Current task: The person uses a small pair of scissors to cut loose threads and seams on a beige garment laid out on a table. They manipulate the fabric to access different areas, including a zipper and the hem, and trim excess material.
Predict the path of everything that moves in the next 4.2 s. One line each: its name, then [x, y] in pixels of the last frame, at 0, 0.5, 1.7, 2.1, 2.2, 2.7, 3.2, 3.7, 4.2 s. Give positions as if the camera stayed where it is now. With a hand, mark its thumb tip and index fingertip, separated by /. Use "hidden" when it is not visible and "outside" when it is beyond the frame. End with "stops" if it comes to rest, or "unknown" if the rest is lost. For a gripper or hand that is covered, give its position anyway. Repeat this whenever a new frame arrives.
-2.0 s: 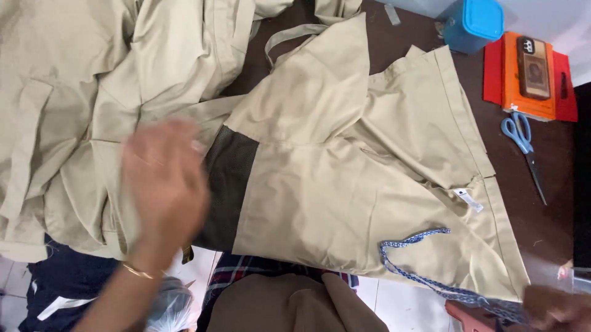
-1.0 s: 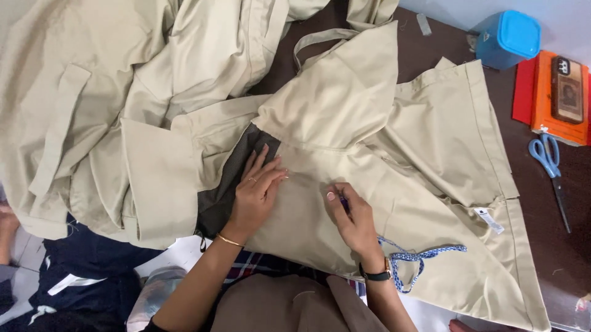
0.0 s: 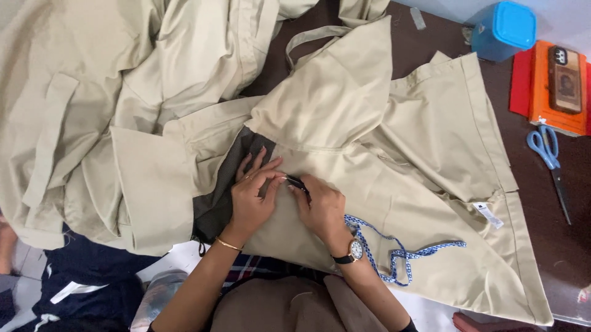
beige jacket with mesh lining: [349, 171] [364, 167] hidden [392, 93] [379, 141] [363, 163] [357, 163] [353, 160] [352, 160]
small thread snips with blue patterned lanyard: [295, 183] [325, 221] hidden hidden outside [572, 313] [394, 239] [390, 238] [389, 239]
left hand: [284, 176]/[283, 179] [276, 183]/[277, 200] unknown
right hand: [293, 185]/[299, 184] [320, 220]/[331, 220] unknown

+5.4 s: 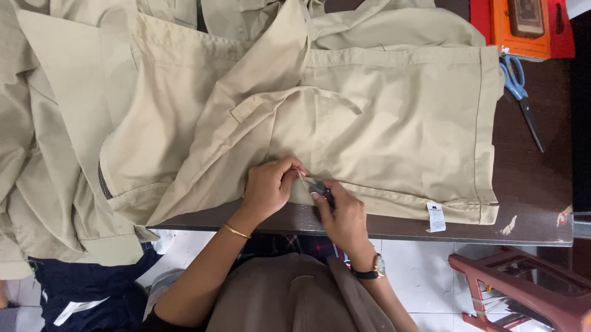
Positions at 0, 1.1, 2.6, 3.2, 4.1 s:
small thread snips with blue patterned lanyard: [319, 188] [333, 184] [317, 210] [317, 190] [300, 186]
left hand: [301, 170]/[301, 173] [254, 170]/[253, 196] [281, 173]/[275, 171] [270, 174]/[266, 174] [270, 175]/[270, 174]
right hand: [315, 195]/[322, 187] [323, 185]/[331, 183] [301, 213]/[297, 203] [309, 189]/[308, 180] [292, 187]/[298, 183]

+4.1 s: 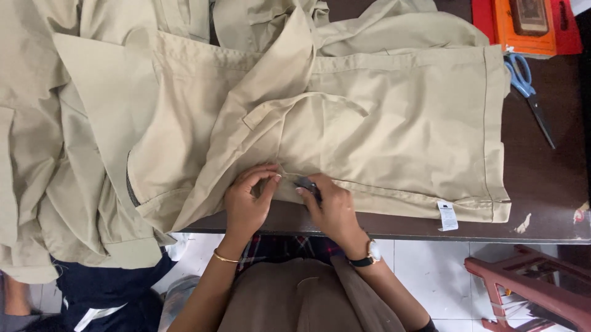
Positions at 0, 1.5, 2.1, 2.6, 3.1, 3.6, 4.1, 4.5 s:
small thread snips with blue patterned lanyard: [308, 186] [287, 181] [288, 184] [327, 184] [328, 209] [514, 213] [540, 204] [524, 207]
left hand: [279, 177]/[278, 176] [279, 183]/[278, 186] [278, 182]/[277, 186] [228, 259]/[228, 276] [295, 210]/[294, 178] [287, 216]/[291, 196] [290, 210]/[295, 193] [468, 208]/[484, 190]
right hand: [301, 188]/[306, 184] [285, 184]/[291, 181] [288, 188]/[295, 185] [311, 183]/[317, 185] [338, 212]/[325, 199] [492, 199]/[497, 203] [523, 193]/[517, 199] [510, 194]/[513, 192]

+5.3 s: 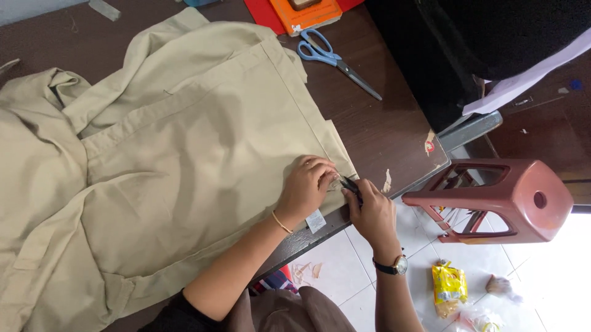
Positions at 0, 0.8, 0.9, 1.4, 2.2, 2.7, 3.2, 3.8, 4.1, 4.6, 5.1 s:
beige jacket with mesh lining: [106, 198] [104, 204] [104, 207] [147, 204] [116, 224] [116, 227] [112, 227] [119, 225] [122, 224] [120, 222] [119, 219]
small thread snips with blue patterned lanyard: [350, 185] [353, 184] [350, 184] [350, 185] [45, 251] outside [90, 290] [26, 272] [20, 275] [23, 272] [43, 266]
left hand: [335, 173]/[332, 175] [332, 182]/[326, 187] [314, 194]/[314, 205] outside [4, 299]/outside outside outside [9, 294]/outside [6, 297]/outside [5, 294]/outside outside/[2, 295]
right hand: [344, 191]/[357, 190] [346, 187]/[360, 193] [343, 188]/[357, 193] [335, 187]/[359, 183] [29, 266]/[20, 258] [102, 322]/[40, 322] [70, 298]/[67, 286] [27, 287]/[20, 270] [16, 286]/[8, 271] [13, 283]/[8, 275] [35, 287]/[21, 268]

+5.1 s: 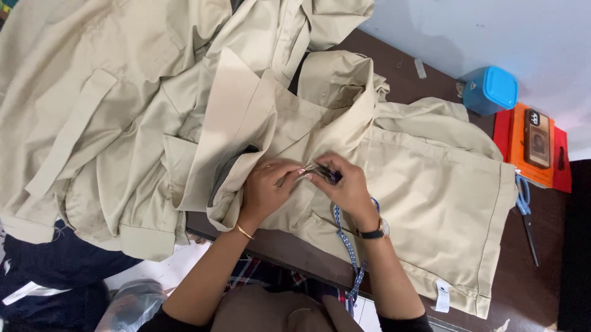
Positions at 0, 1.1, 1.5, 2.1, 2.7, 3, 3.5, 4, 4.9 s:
beige jacket with mesh lining: [349, 180] [340, 178] [341, 175] [342, 178] [349, 173] [358, 172] [356, 172] [348, 178] [342, 179]
small thread snips with blue patterned lanyard: [326, 172] [341, 202] [439, 169] [436, 168] [489, 233] [418, 233] [394, 253] [379, 245] [370, 240]
left hand: [302, 169]/[304, 168] [251, 233]/[245, 241] [192, 310]/[208, 269] [355, 138]/[342, 126] [279, 300]/[277, 286] [336, 236]/[307, 191] [319, 217]/[314, 186] [345, 235]/[344, 209] [346, 218]/[345, 213]
right hand: [308, 177]/[316, 163] [326, 199]/[327, 195] [416, 155]/[425, 149] [420, 159]/[419, 161] [478, 221]/[469, 228] [401, 225]/[394, 227] [372, 247]/[373, 238] [367, 240]/[365, 225] [354, 231]/[360, 225]

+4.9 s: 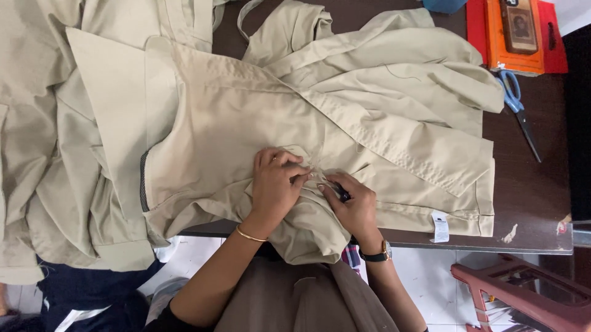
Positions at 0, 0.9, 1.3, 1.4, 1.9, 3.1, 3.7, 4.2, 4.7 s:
small thread snips with blue patterned lanyard: [338, 190] [343, 191] [341, 190] [342, 191] [341, 191] [313, 171] [330, 172] [333, 176] [335, 176]
left hand: [311, 175]/[310, 169] [297, 158]/[296, 163] [310, 168]/[311, 160] [309, 166]/[309, 164] [305, 156]/[304, 160] [308, 158]/[305, 162] [308, 162]/[307, 159] [285, 141]/[285, 145] [257, 271]/[258, 244]
right hand: [320, 185]/[325, 178] [322, 184]/[326, 177] [321, 184]/[326, 177] [321, 184]/[327, 177] [322, 184]/[327, 177] [310, 175]/[319, 183] [312, 173]/[315, 164] [316, 176]/[318, 170] [318, 176]/[318, 172]

